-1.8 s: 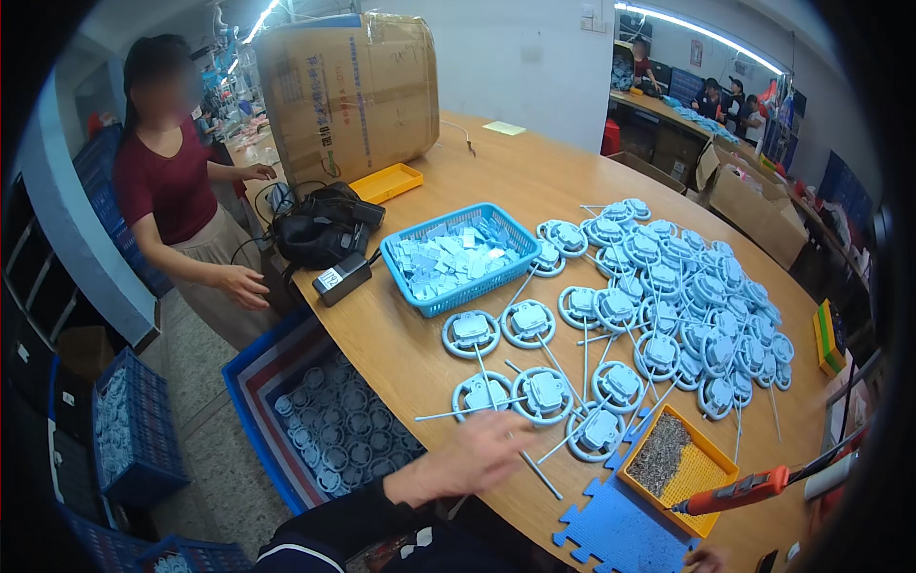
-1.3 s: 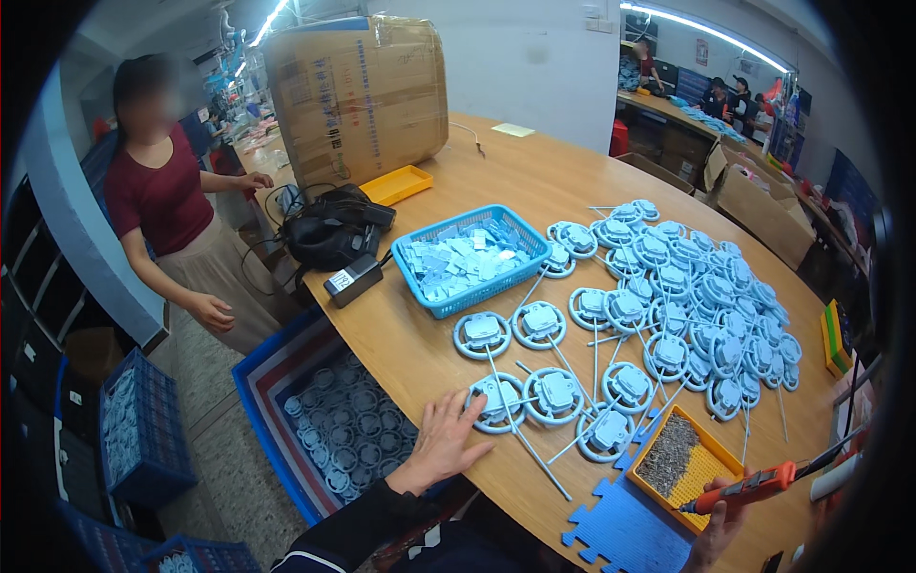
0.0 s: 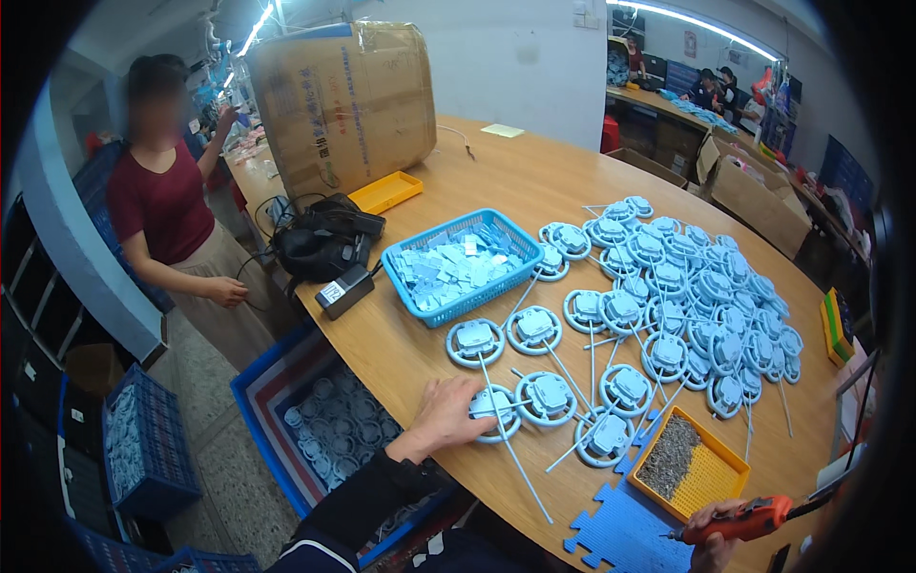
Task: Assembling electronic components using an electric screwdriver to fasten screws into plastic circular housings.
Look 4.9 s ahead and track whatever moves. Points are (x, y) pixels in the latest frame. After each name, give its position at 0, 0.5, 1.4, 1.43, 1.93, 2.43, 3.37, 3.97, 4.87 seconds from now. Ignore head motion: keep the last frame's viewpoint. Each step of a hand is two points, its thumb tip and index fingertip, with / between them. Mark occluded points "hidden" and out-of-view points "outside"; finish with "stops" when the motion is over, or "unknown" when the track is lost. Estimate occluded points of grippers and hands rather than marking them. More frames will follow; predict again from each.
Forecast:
orange electric screwdriver: (739, 521) (751, 508) (772, 484) (772, 485) (763, 483) (777, 512) (734, 521) (771, 492) (767, 517)
light blue wheel housing with rod: (492, 413) (407, 411) (599, 529) (600, 528) (604, 530) (610, 529) (616, 532) (476, 466) (476, 466)
light blue wheel housing with rod: (545, 398) (545, 398) (545, 398) (545, 398) (545, 398) (545, 398) (545, 398) (527, 392) (625, 527)
left hand: (493, 418)/(483, 390) (408, 420)/(397, 395) (578, 537)/(617, 520) (577, 542)/(617, 520) (602, 550)/(624, 508) (615, 546)/(633, 503) (617, 548)/(637, 508) (525, 407)/(525, 365) (613, 550)/(636, 510)
right hand: (710, 539)/(724, 507) (706, 538)/(725, 503) (758, 473)/(759, 461) (759, 473)/(759, 462) (751, 471)/(750, 462) (766, 512)/(759, 486) (719, 532)/(712, 509) (765, 486)/(760, 470) (760, 524)/(751, 496)

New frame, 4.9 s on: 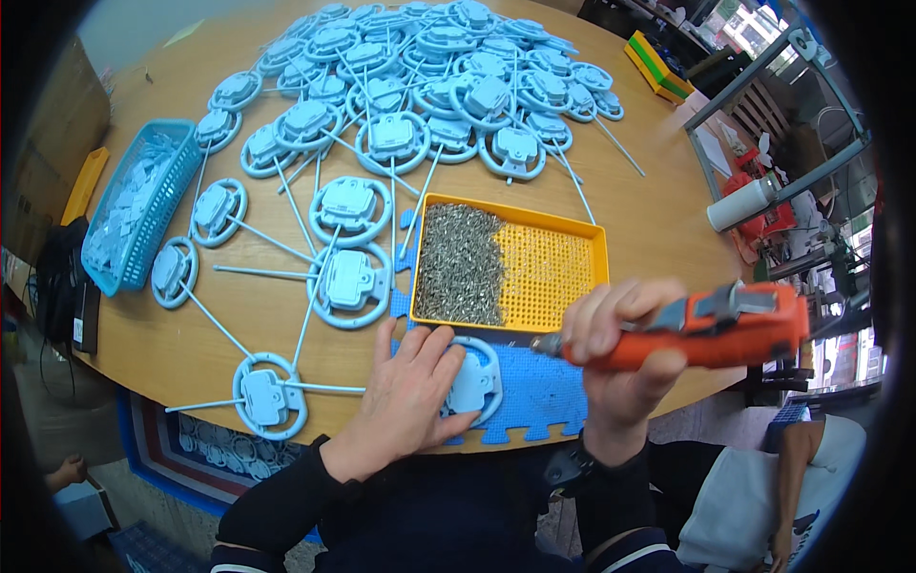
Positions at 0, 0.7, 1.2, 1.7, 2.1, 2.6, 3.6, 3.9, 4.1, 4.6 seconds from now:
orange electric screwdriver: (684, 329) (606, 376) (653, 364) (665, 276) (653, 271) (696, 288) (679, 325) (652, 258) (642, 250) (644, 251)
light blue wheel housing with rod: (464, 381) (454, 381) (199, 451) hidden hidden hidden hidden hidden hidden hidden
light blue wheel housing with rod: (173, 271) (173, 271) (173, 271) (303, 347) (450, 374) (453, 377) (365, 384) (250, 362) stops
light blue wheel housing with rod: (349, 282) (349, 282) (349, 282) (349, 282) (349, 282) (349, 282) (349, 282) (375, 284) (374, 286) (430, 372)
left hand: (470, 415)/(461, 356) (458, 411)/(447, 357) (226, 376)/(199, 343) (319, 394)/(305, 318) (435, 439)/(484, 409) (464, 409)/(430, 341) (379, 424)/(358, 352) (381, 337)/(367, 261) (371, 322)/(360, 256) (423, 413)/(419, 352)
right hand: (681, 372)/(629, 303) (529, 431)/(516, 361) (643, 402)/(614, 341) (643, 285)/(615, 251) (610, 282)/(595, 250) (680, 313)/(639, 261) (661, 369)/(617, 299) (636, 272)/(601, 238) (616, 263)/(589, 234) (628, 264)/(593, 238)

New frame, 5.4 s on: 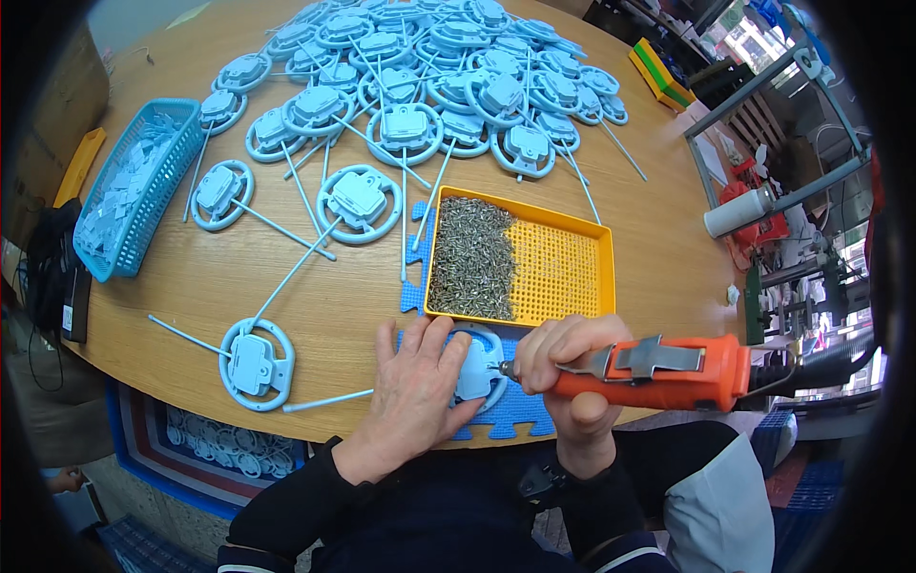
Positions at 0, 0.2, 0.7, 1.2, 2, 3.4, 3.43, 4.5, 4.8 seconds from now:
orange electric screwdriver: (647, 372) (640, 388) (688, 282) (650, 249) (668, 259) (639, 390) (643, 389) (648, 393) (615, 385)
light blue wheel housing with rod: (471, 368) (472, 368) (309, 356) (239, 352) stops
light blue wheel housing with rod: (359, 202) (359, 202) (359, 202) (361, 200) (449, 381) (458, 380) (457, 382) (465, 378) (451, 375)
left hand: (475, 399)/(466, 339) (475, 398)/(464, 343) (305, 402)/(286, 326) (364, 216)/(334, 178) (461, 416)/(441, 347) (476, 415)/(464, 360) (477, 413)/(467, 361) (486, 409)/(473, 354) (476, 402)/(461, 349)
right hand: (595, 423)/(563, 348) (556, 438)/(543, 362) (675, 295)/(636, 257) (626, 259)/(595, 236) (647, 257)/(623, 229) (593, 461)/(547, 365) (600, 459)/(552, 365) (596, 465)/(567, 366) (550, 443)/(522, 369)

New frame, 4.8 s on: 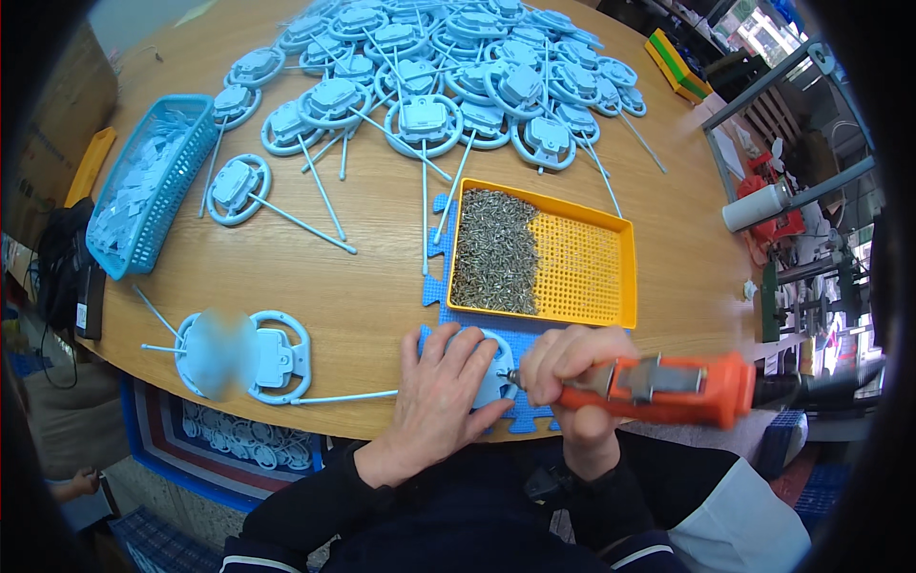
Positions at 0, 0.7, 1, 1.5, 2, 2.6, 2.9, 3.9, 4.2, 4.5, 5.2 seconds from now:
orange electric screwdriver: (653, 388) (665, 335) (704, 410) (737, 354) (732, 273) (698, 249) (698, 249) (664, 347) (706, 358) (710, 381) (644, 343)
light blue wheel housing with rod: (203, 354) (115, 417) hidden hidden hidden hidden hidden hidden hidden hidden hidden
light blue wheel housing with rod: (484, 372) (170, 454) hidden hidden hidden hidden hidden hidden hidden hidden hidden
light blue wheel housing with rod: (256, 66) (256, 66) (256, 66) (329, 74) (236, 35) (449, 373) (486, 372) (497, 368) stops
light blue wheel housing with rod: (335, 100) (335, 100) (335, 100) (347, 162) (310, 177) stops
left hand: (507, 400)/(495, 347) (194, 412)/(175, 402) (344, 92)/(319, 49) (364, 125)/(358, 82) (256, 52)/outside (453, 421)/(475, 377) (474, 411)/(504, 371) (478, 396)/(494, 347) (499, 379)/(510, 341) (500, 381)/(500, 368) (506, 393)/(490, 338)
right hand: (589, 446)/(562, 371) (662, 383)/(610, 316) (661, 462)/(650, 385) (719, 394)/(685, 338) (725, 287)/(689, 246) (681, 260)/(653, 233) (678, 253)/(654, 232) (618, 404)/(579, 321) (711, 422)/(635, 338) (681, 458)/(623, 359) (567, 407)/(550, 324)

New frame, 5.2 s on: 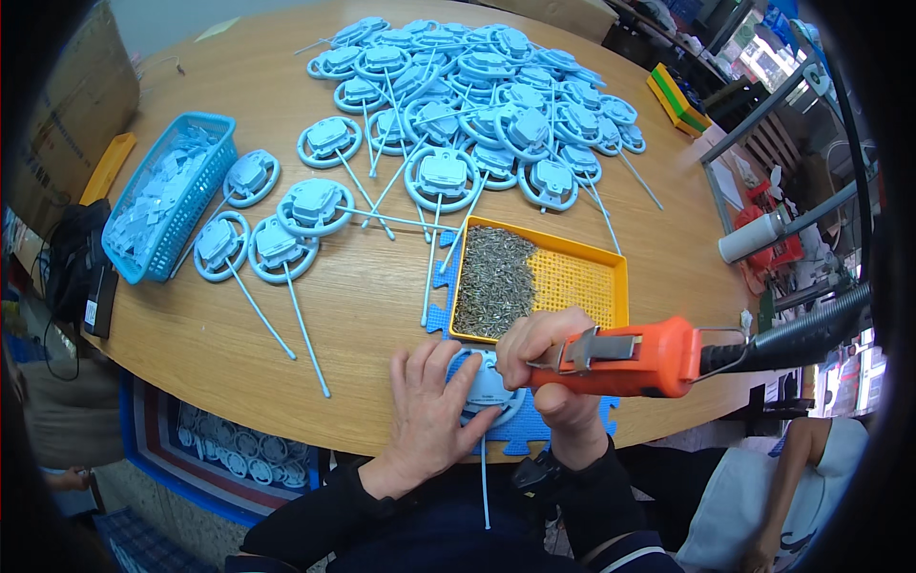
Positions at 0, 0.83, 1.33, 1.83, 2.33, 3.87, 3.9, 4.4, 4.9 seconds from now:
orange electric screwdriver: (613, 360) (687, 337) (679, 284) (654, 276) (631, 272) (668, 386) (676, 389) (742, 444) (670, 447)
light blue wheel housing with rod: (484, 385) (252, 430) hidden hidden hidden hidden hidden hidden hidden
light blue wheel housing with rod: (250, 178) (250, 178) (283, 232) (283, 247) (451, 403) hidden hidden hidden hidden
light blue wheel housing with rod: (222, 245) (202, 250) (236, 279) stops
left hand: (493, 412)/(478, 360) (270, 203)/(234, 176) (247, 254)/(253, 225) (232, 264)/(239, 256) (422, 412)/(437, 392) (472, 440)/(480, 422) (473, 440)/(481, 422) (550, 476)/(544, 466) (480, 455)/(478, 448)
right hand: (541, 415)/(528, 344) (683, 366)/(640, 319) (663, 297)/(633, 264) (628, 285)/(606, 258) (590, 293)/(606, 251) (637, 478)/(629, 372) (643, 482)/(643, 373) (701, 535)/(713, 439) (627, 534)/(632, 451)

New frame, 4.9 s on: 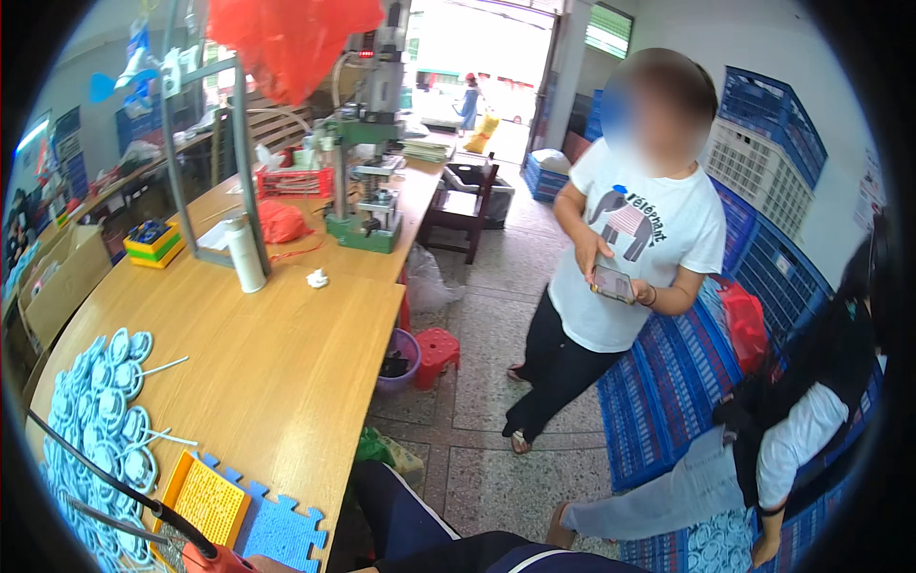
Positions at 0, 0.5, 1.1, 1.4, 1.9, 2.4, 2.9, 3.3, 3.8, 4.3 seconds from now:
orange electric screwdriver: (215, 562) (197, 549) (199, 569) (193, 564) (164, 474) (176, 453) (179, 456) (178, 531) (210, 555) (181, 509)
right hand: outside outside/(202, 568) outside outside (165, 499)/(166, 481) (172, 480)/(176, 464) (174, 483)/(179, 467) (203, 572)/(184, 544) outside/(213, 572) (196, 534)/(187, 523)

